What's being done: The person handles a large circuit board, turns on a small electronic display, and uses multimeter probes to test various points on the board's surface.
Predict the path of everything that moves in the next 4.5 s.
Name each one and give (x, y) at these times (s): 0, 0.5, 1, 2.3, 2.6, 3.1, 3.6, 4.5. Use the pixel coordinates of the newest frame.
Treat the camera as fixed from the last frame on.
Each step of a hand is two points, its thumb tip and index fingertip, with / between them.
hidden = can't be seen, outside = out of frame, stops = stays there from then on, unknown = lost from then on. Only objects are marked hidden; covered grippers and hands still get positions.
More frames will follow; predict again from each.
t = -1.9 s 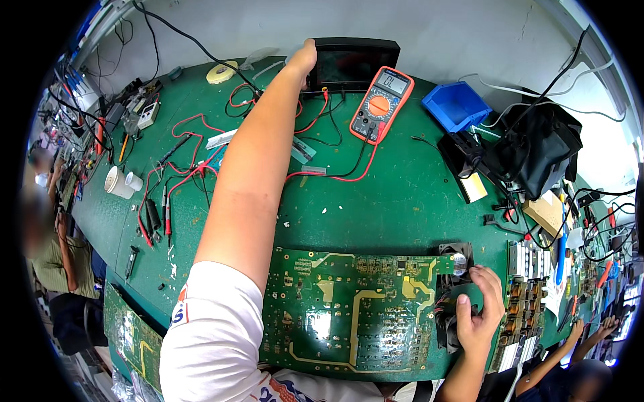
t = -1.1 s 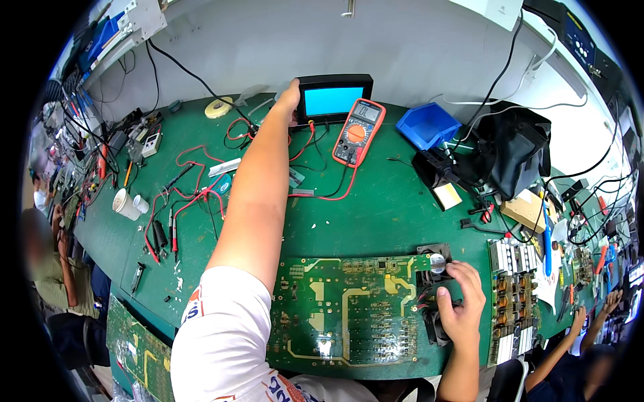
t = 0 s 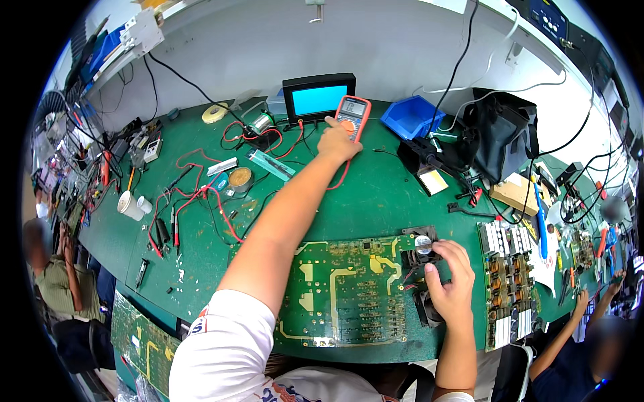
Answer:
orange multimeter: (348, 123) (380, 128) (380, 135) stops
left hand: (361, 148)/(324, 119) (386, 142)/(359, 130) (292, 158)/(291, 155) (329, 158)/(327, 147) (319, 159)/(318, 156) (320, 181)/(319, 171) (208, 195)/(208, 187) (170, 216)/(161, 222)

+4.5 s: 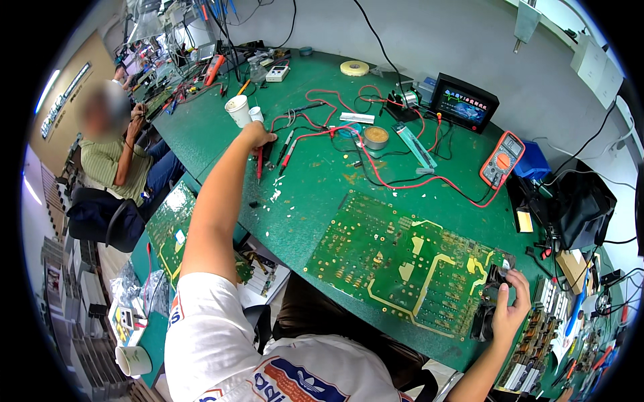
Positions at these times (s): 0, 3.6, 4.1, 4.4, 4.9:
pair of red and black probe leads: (297, 117) (467, 10) (560, 94) (558, 134) (564, 192)
left hand: (276, 136)/(262, 139) (443, 12)/(430, 18) (404, 55)/(385, 68) (371, 92)/(350, 97) (295, 77)/(300, 75)

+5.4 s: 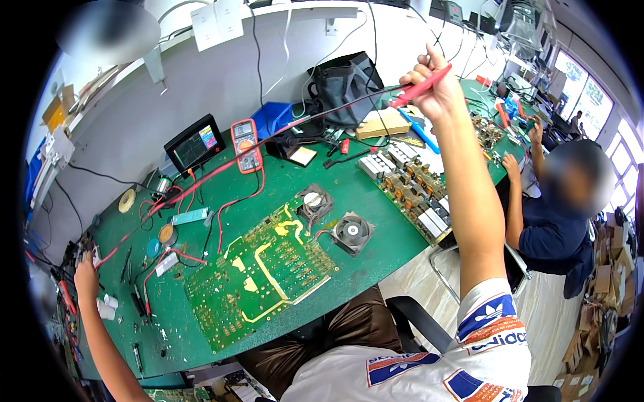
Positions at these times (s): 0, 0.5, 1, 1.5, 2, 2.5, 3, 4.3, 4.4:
pair of red and black probe leads: (252, 149) (260, 160) (243, 265) (231, 170) (260, 218) (241, 202) (244, 203) (182, 245) (182, 244)
left hand: (87, 264)/(88, 252) (85, 277)/(82, 270) (89, 260)/(89, 251) (95, 262)/(96, 270) (147, 220)/(136, 223) (247, 159)/(269, 177) (235, 163)/(255, 167) (123, 184)/(135, 171) (110, 184)/(118, 173)
right hand: (427, 45)/(425, 58) (429, 68)/(419, 73) (358, 144)/(345, 119) (423, 46)/(422, 30) (382, 46)/(358, 42) (279, 54)/(229, 70) (286, 83)/(257, 96) (131, 210)/(136, 227) (120, 220)/(127, 231)

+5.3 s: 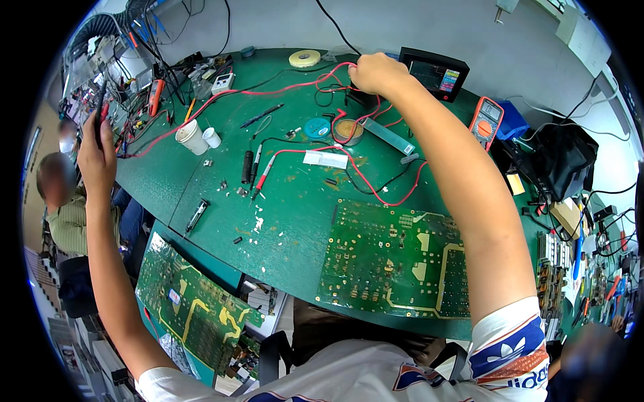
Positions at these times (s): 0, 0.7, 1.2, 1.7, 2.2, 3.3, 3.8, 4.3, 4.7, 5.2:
pair of red and black probe leads: (247, 92) (282, 95) (264, 99) (272, 103) stops
red multimeter lead: (386, 203) (386, 203) (386, 203) (386, 203) (462, 175) (454, 173) (452, 177) (447, 176) (411, 188) (400, 194)
black multimeter lead: (370, 193) (370, 193) (370, 193) (451, 165) (387, 184) stops
left hand: (104, 123)/(99, 108) (251, 104)/(260, 83) (310, 109)/(308, 101) (474, 148)/(464, 143) (476, 147)/(465, 144) (474, 150)/(465, 141) (479, 145)/(466, 144) (476, 149)/(465, 146) (473, 136)/(463, 134) (445, 65)/(443, 49)
right hand: (351, 71)/(359, 72) (311, 111)/(313, 95) (482, 128)/(476, 124) (487, 130)/(495, 128) (477, 138)/(479, 132) (475, 138)/(476, 137) (477, 136)/(477, 134) (483, 135)/(483, 142) (475, 131)/(472, 139) (468, 149)/(468, 148)

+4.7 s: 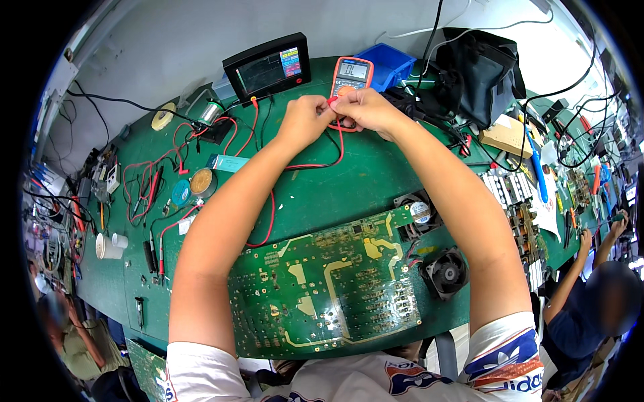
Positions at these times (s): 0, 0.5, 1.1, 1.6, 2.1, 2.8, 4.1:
black tester with display screen: (267, 67) (274, 66) (270, 72) (269, 89) (262, 93) (268, 91) (272, 89)
red multimeter lead: (272, 216) (273, 223) (273, 224) (274, 231) (275, 238) (282, 240) (285, 234)
left hand: (335, 110)/(325, 113) (275, 50)/(266, 34) (283, 52)/(265, 50) (277, 67)/(261, 62) (270, 70)/(255, 65) (276, 67)/(260, 63) (283, 67)/(264, 62)
right hand: (333, 105)/(336, 114) (337, 127)/(339, 125) (346, 126)/(349, 127) (324, 120)/(326, 115) (302, 118)/(301, 110) (305, 115)/(305, 111) (319, 89)/(325, 88)

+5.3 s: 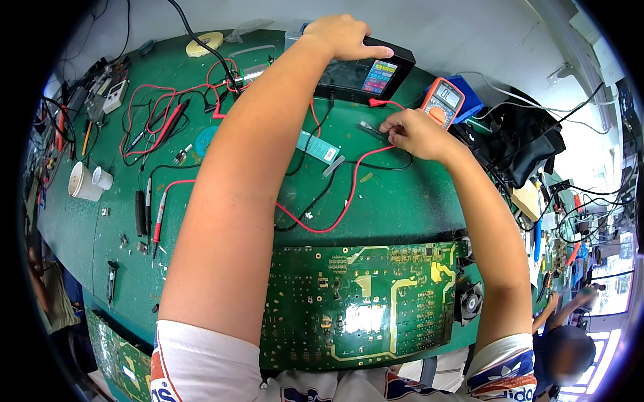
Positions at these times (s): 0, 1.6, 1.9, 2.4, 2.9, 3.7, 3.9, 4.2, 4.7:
left hand: (389, 57)/(361, 37) (390, 59)/(359, 38) (390, 60)/(359, 39) (391, 59)/(359, 39) (391, 60)/(359, 38) (391, 58)/(359, 42) (391, 59)/(359, 42) (389, 58)/(360, 38) (379, 41)/(358, 35)
right hand: (395, 139)/(386, 131) (359, 110)/(362, 106) (359, 110)/(362, 106) (359, 109)/(361, 105) (354, 110)/(367, 103) (354, 106)/(365, 104) (358, 106)/(367, 103) (397, 128)/(396, 125) (410, 120)/(416, 99)

